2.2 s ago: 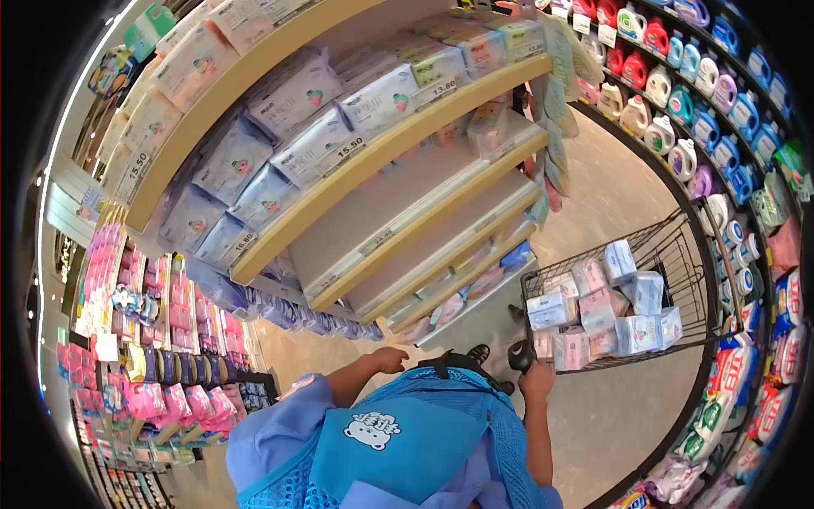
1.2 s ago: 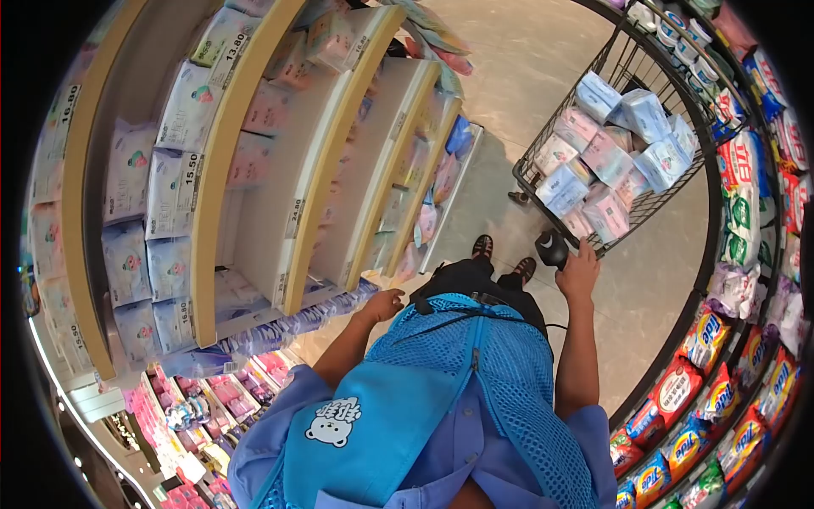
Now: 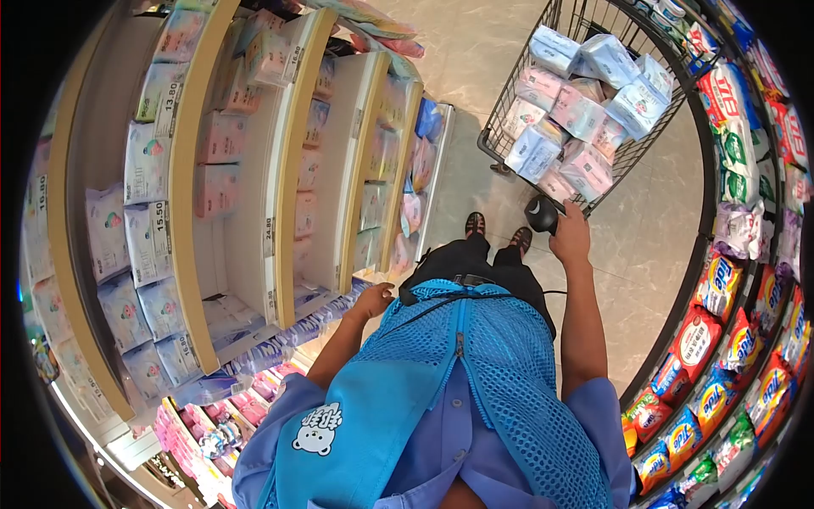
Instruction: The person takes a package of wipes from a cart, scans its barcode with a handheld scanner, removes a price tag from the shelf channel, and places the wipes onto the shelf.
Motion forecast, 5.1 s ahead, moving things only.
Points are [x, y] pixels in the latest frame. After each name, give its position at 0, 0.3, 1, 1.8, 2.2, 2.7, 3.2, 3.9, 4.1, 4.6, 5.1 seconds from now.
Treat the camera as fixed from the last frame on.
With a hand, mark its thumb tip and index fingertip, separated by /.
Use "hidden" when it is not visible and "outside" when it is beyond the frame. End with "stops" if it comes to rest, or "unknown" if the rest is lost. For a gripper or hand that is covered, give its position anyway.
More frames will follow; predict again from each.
black handheld barcode scanner: [542, 213] [543, 213] [544, 212] [544, 210] [540, 205] [538, 187] [534, 189] [547, 219] stops
left hand: [393, 300]/[391, 286] [393, 294]/[391, 279] [395, 297]/[394, 284] [400, 286]/[396, 274] [399, 244]/[397, 232] [391, 236]/[392, 225] [391, 251]/[390, 240] [400, 309]/[397, 298] [405, 302]/[403, 290] stops
right hand: [556, 235]/[557, 221] [561, 234]/[558, 219] [562, 233]/[559, 215] [560, 231]/[558, 213] [554, 222]/[549, 200] [551, 206]/[549, 185] [547, 212]/[550, 198] [562, 238]/[562, 223] stops

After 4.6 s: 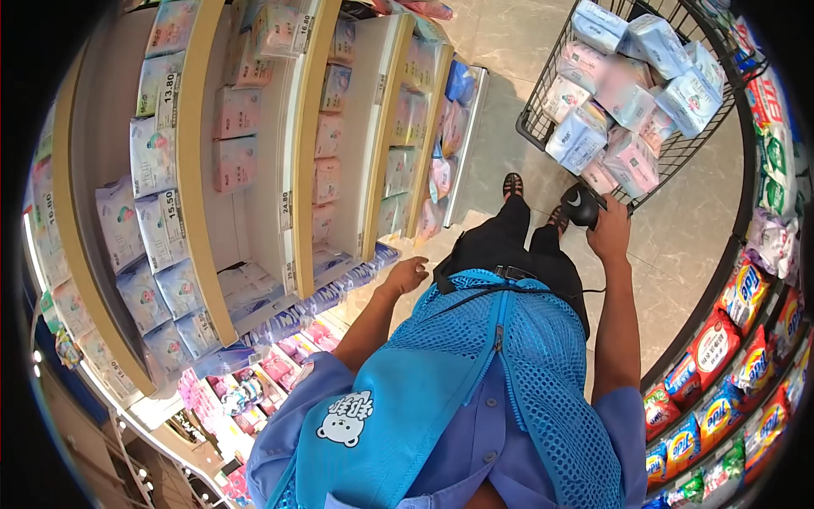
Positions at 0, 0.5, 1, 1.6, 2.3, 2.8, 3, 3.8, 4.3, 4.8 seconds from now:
pink wipes pack: [235, 163] [235, 163] [235, 163] [235, 163] [240, 164] [244, 164] [240, 169] outside outside outside
left hand: [427, 275]/[426, 261] [423, 274]/[424, 260] [423, 271]/[422, 254] [407, 229]/[390, 205] [231, 163]/[211, 157] [244, 169]/[224, 162] [252, 185]/[227, 186] [397, 40]/outside [244, 179]/[226, 170] [244, 102]/[229, 99]

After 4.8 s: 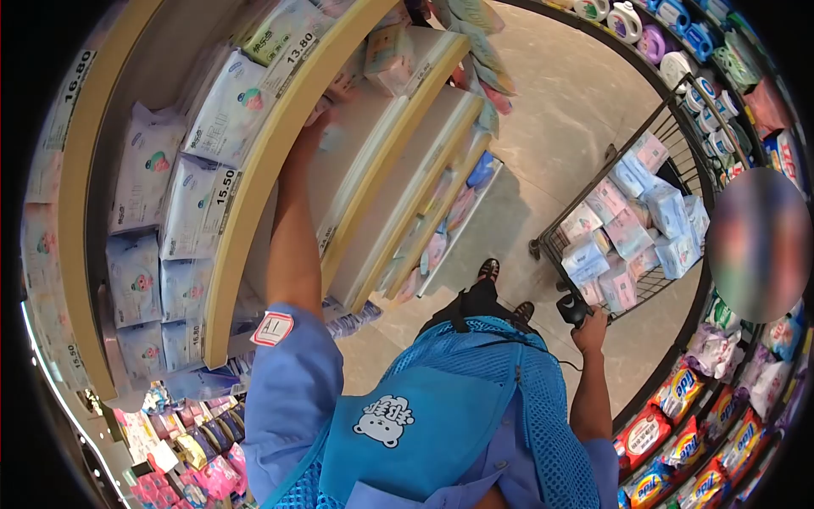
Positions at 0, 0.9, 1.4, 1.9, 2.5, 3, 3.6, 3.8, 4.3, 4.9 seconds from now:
black handheld barcode scanner: [571, 309] [575, 315] [555, 331] [526, 338] [586, 284] [565, 293] [555, 323] [548, 334] [596, 338] [625, 295]
light blue wipes pack: [584, 261] [584, 261] [584, 261] [584, 261] [584, 261] [584, 261] [584, 261] [575, 294] [557, 280] [554, 278]
pink wipes pack: [318, 112] [595, 195] [612, 243] [612, 243] [612, 243] [612, 243] [612, 243] [612, 243] [612, 243] hidden
left hand: [334, 112]/[311, 96] [575, 284]/[583, 205] [452, 286]/[409, 240] [343, 271]/[288, 239] [454, 277]/[437, 226] [485, 297]/[492, 257] [572, 299]/[585, 259] [578, 313]/[585, 267] [555, 285]/[555, 249] [511, 263]/[522, 223]
right hand: [577, 327]/[581, 319] [580, 332]/[584, 322] [552, 349]/[558, 328] [519, 360]/[523, 333] [560, 300]/[572, 290] [557, 313]/[575, 297] [550, 344]/[566, 321] [544, 355]/[556, 332] [574, 349]/[583, 334] [591, 312]/[602, 288]

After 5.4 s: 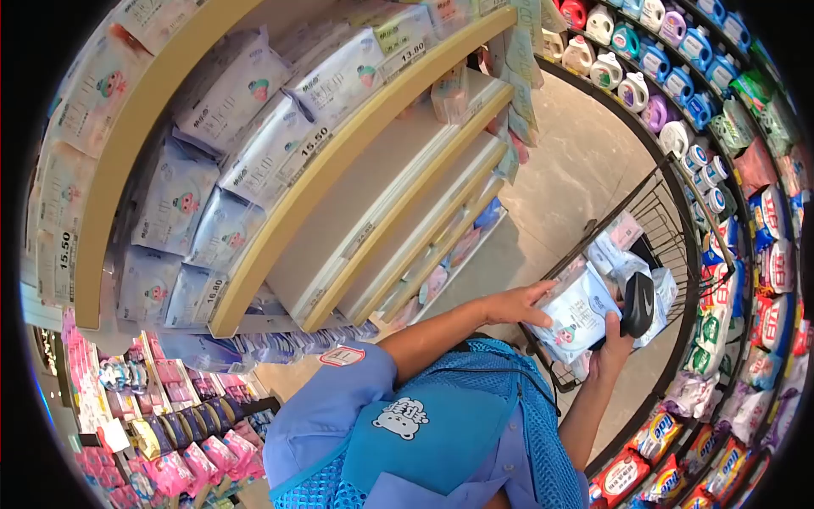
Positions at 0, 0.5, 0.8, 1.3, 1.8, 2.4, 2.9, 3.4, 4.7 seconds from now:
black handheld barcode scanner: [637, 303] [612, 299] [612, 300] [606, 306] [605, 307] [606, 302] [612, 309] [616, 312] [610, 319]
light blue wipes pack: [576, 314] [560, 282] [560, 279] [557, 270] [554, 283] [556, 280] [572, 280] [574, 285] [559, 299]
left hand: [549, 324]/[565, 290] [539, 305]/[544, 265] [535, 300]/[538, 265] [532, 291]/[533, 255] [535, 303]/[544, 270] [533, 292]/[540, 270] [541, 293]/[544, 266] [543, 293]/[548, 266] [536, 287]/[550, 280]
right hand: [610, 315]/[620, 305] [580, 317]/[600, 295] [582, 315]/[594, 299] [581, 321]/[586, 304] [577, 327]/[592, 303] [572, 319]/[590, 298] [583, 320]/[596, 303] [584, 321]/[600, 307] [574, 335]/[595, 309]

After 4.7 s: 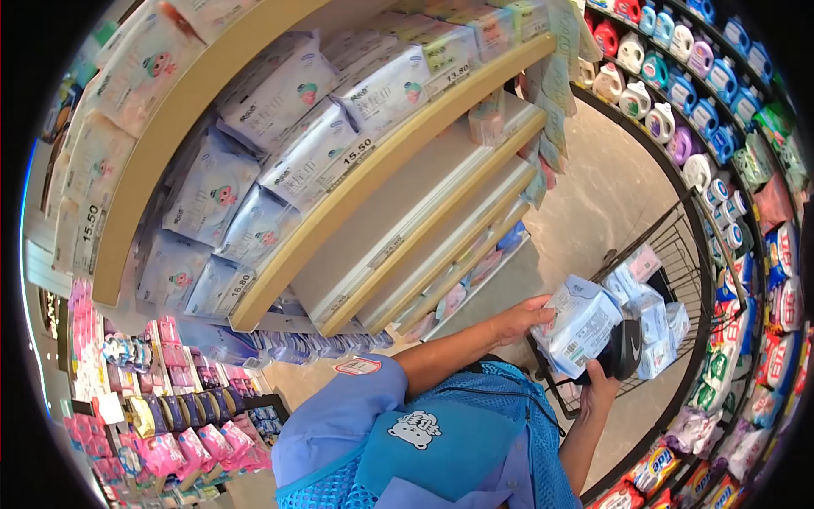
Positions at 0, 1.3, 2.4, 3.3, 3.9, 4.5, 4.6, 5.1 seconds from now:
black handheld barcode scanner: [623, 349] [614, 341] [630, 353] [601, 372] [583, 388] [591, 390] stops
light blue wipes pack: [577, 326] [556, 309] [589, 330] [558, 325] [557, 322] [564, 318] stops
left hand: [555, 313]/[569, 306] [533, 311]/[556, 294] [568, 341]/[576, 309] [555, 332]/[551, 322] [558, 329]/[548, 317] [562, 328]/[553, 312] [566, 329]/[558, 312] [564, 329]/[560, 317]
right hand: [587, 362]/[609, 338] [585, 351]/[598, 333] [602, 362]/[619, 345] [588, 386]/[599, 369] [577, 411]/[582, 395] [584, 414]/[588, 395] stops

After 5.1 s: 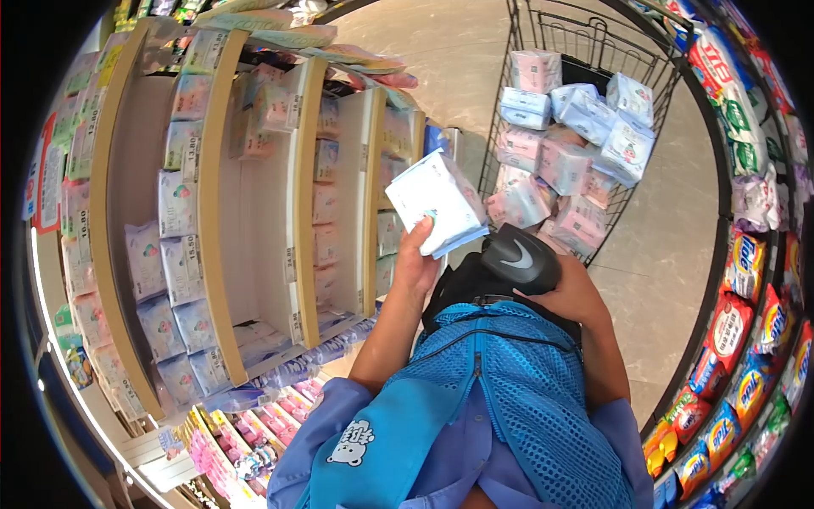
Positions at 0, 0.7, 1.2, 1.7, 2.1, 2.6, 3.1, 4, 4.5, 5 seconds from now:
black handheld barcode scanner: [520, 258] [537, 230] [524, 212] [509, 200] [491, 197] [491, 189] [477, 188] [515, 173] [533, 173] [531, 173]
light blue wipes pack: [436, 204] [436, 209] [425, 203] [413, 195] [418, 200] [410, 197] [413, 199] [438, 207] [454, 227] [453, 225]
left hand: [425, 220]/[434, 204] [429, 236]/[428, 209] [413, 236]/[415, 202] [404, 237]/[393, 186] [408, 243]/[396, 184] [400, 251]/[378, 182] [374, 217]/[388, 179] [400, 237]/[389, 202] [411, 271]/[382, 232] [416, 273]/[379, 194]
right hand: [523, 295]/[527, 262] [518, 273]/[527, 246] [503, 250]/[510, 223] [479, 242]/[494, 200] [456, 239]/[479, 194] [454, 232]/[476, 184] [450, 232]/[470, 183] [491, 209]/[495, 178] [521, 212]/[506, 193] [523, 208]/[505, 189]

